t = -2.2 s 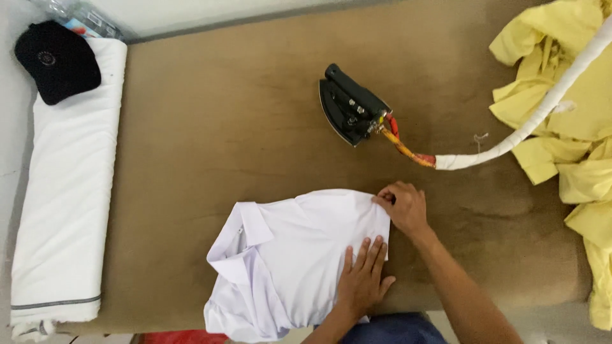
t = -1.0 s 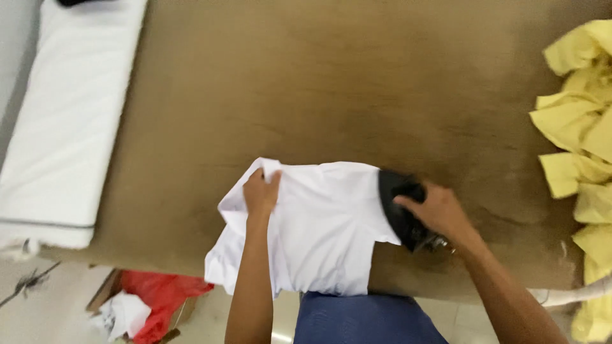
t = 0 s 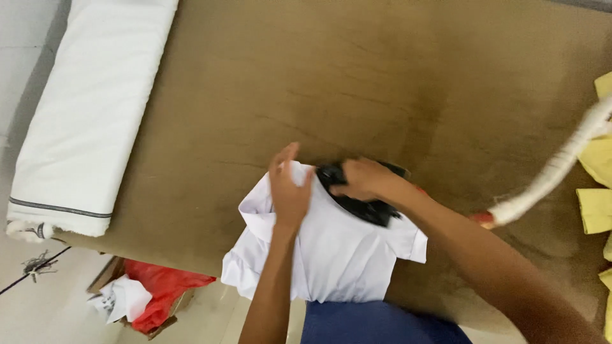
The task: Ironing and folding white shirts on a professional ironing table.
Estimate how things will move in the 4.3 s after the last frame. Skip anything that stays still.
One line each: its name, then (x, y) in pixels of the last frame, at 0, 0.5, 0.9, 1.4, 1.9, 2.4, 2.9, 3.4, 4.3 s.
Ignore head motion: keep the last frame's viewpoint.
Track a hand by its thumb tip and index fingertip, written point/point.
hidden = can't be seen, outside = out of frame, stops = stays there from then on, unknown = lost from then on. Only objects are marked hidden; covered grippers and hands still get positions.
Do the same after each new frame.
white short-sleeved shirt: (320, 244) (333, 249) (338, 241) (382, 263) (519, 333) (422, 259) (435, 255) (438, 266) (418, 266)
black steam iron with hose: (361, 191) (425, 249) (469, 168) (483, 145) (483, 145) (483, 145) (483, 145) (508, 153) (407, 119)
left hand: (313, 168)/(297, 144) (341, 180)/(329, 148) (266, 227)/(255, 225) (367, 302)/(350, 275) (363, 334)/(355, 318) (354, 200)/(347, 190) (386, 185)/(371, 181) (354, 200)/(344, 188) (317, 256)/(288, 232)
right hand: (329, 189)/(348, 178) (414, 239)/(427, 235) (458, 149)/(481, 150) (433, 254)/(438, 275) outside (424, 175)/(428, 173) (434, 161)/(459, 164) (511, 142)/(520, 172) (372, 179)/(369, 155)

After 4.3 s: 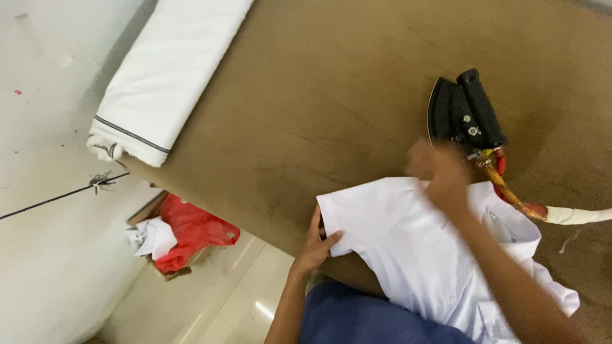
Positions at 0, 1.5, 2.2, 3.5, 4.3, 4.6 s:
white short-sleeved shirt: (440, 263) (401, 257) (439, 279) (446, 268) (386, 282) (387, 231)
black steam iron with hose: (464, 117) (320, 236) (422, 174) (475, 95) stops
left hand: (339, 232)/(316, 205) (319, 278)/(319, 265) (361, 213)/(359, 203) (405, 194)/(392, 189) (262, 183)/(256, 175) (297, 168)/(283, 146)
right hand: (411, 171)/(415, 146) (300, 235)/(327, 225) (436, 191)/(446, 188) (528, 233)/(547, 221) (560, 296)/(557, 291) (513, 252)/(527, 248)

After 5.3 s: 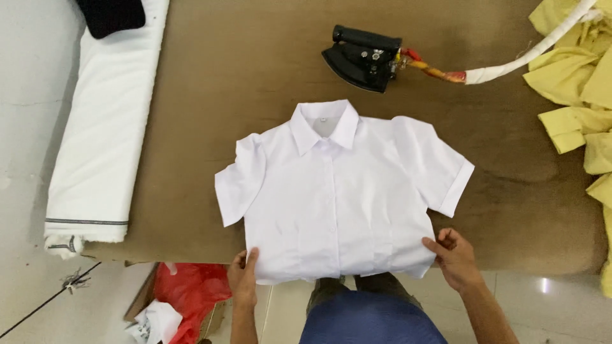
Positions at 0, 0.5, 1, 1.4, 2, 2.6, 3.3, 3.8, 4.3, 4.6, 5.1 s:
white short-sleeved shirt: (337, 196) (337, 191) (339, 194) (336, 179) (340, 185) (334, 177) (332, 167) (324, 173) (324, 173) (325, 192) (326, 195)
black steam iron with hose: (361, 59) (361, 59) (361, 59) (361, 59) (361, 59) (361, 59) (352, 61) (335, 86) (313, 66) (348, 155) (345, 189)
left hand: (256, 247)/(256, 249) (251, 247)/(246, 254) (286, 175)/(282, 165) (311, 126)/(305, 118) (314, 118)/(313, 114) (316, 118)/(310, 112) (305, 123)/(300, 110) (318, 131)/(296, 109) (316, 138)/(317, 125) (332, 143)/(330, 139) (331, 135)/(328, 136)
right hand: (425, 239)/(443, 239) (422, 238)/(434, 238) (381, 159)/(383, 147) (344, 126)/(349, 116) (347, 115)/(356, 110) (341, 124)/(344, 112) (345, 51)/(359, 39) (316, 84)/(336, 78) (301, 72)/(320, 75) (337, 157)/(354, 147) (324, 165)/(344, 161)

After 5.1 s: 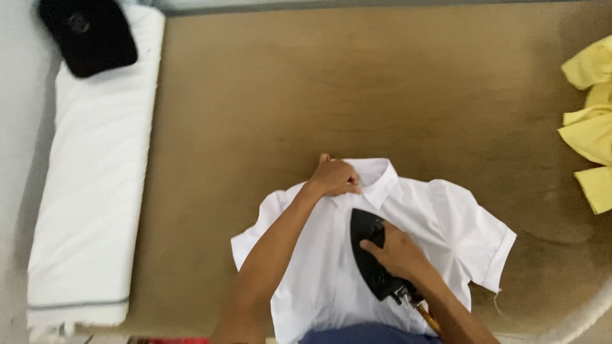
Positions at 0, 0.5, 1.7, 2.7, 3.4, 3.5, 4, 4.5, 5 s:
white short-sleeved shirt: (359, 258) (371, 257) (351, 176) (355, 179) (355, 179) (365, 176) (352, 174) (355, 172) (356, 170)
black steam iron with hose: (381, 254) (491, 187) (534, 144) (514, 144) (467, 224) (484, 254) (428, 291) (428, 294) (403, 286)
left hand: (359, 188)/(354, 187) (309, 181)/(294, 168) (444, 163)/(448, 142) (477, 281)/(476, 260) (413, 288)/(413, 283) (395, 272)/(394, 271) (360, 267)/(360, 278) (363, 266)/(338, 259) (334, 271)/(331, 273)
right hand: (363, 235)/(380, 224) (485, 149)/(510, 180) (454, 269)/(462, 253) (522, 132)/(528, 128) (455, 209)/(487, 227) (467, 236)/(489, 249) (414, 303)/(440, 296) (411, 308)/(426, 291) (379, 297)/(393, 283)

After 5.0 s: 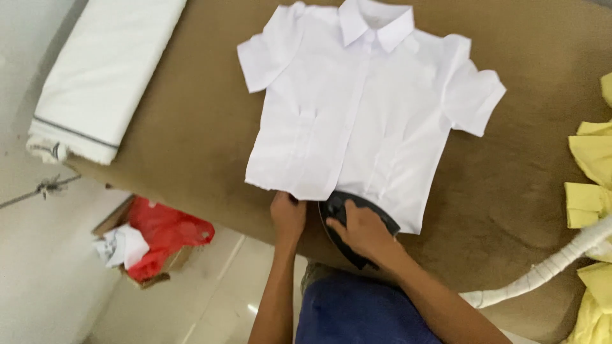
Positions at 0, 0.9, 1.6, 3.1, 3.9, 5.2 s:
white short-sleeved shirt: (356, 117) (354, 114) (356, 117) (352, 114) (337, 115) (335, 110)
black steam iron with hose: (356, 226) (370, 219) (484, 209) (339, 167) (293, 193) (298, 211)
left hand: (301, 196)/(298, 197) (345, 234)/(346, 224) (310, 198)/(316, 192) (281, 187)/(271, 176) (242, 175)/(236, 171) (240, 161)/(229, 159)
right hand: (330, 222)/(348, 218) (347, 207)/(362, 208) (480, 194)/(504, 190) (329, 144)/(347, 144) (278, 177)/(298, 183) (271, 208)/(295, 192)

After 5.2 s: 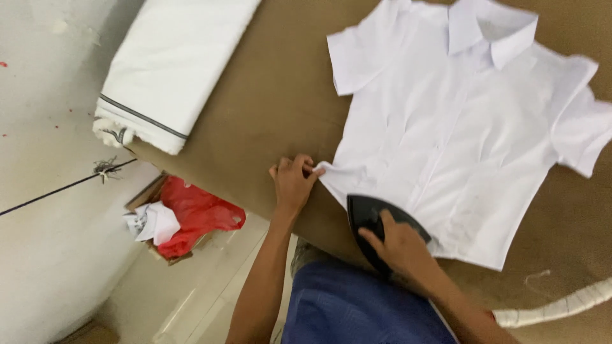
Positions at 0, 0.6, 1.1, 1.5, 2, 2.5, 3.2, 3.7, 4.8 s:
white short-sleeved shirt: (451, 136) (455, 133) (444, 135) (444, 131) (445, 142) (445, 142) (445, 142) (445, 142) (439, 151)
black steam iron with hose: (384, 234) (348, 206) (344, 223) (371, 132) (320, 180) (384, 169) (369, 230) (469, 216) outside
left hand: (324, 171)/(310, 167) (324, 131)/(319, 132) (363, 82)/(358, 80) (317, 168)/(318, 164) (287, 147)/(289, 149) (413, 121)/(424, 110) (418, 125)/(432, 106) (514, 164)/(522, 148) (328, 162)/(318, 161)
right hand: (362, 231)/(383, 213) (319, 200)/(339, 196) (325, 227)/(345, 224) (358, 100)/(374, 117) (294, 164)/(315, 172) (382, 136)/(389, 150) (358, 216)/(371, 225) (471, 189)/(478, 184) (508, 238)/(521, 240)

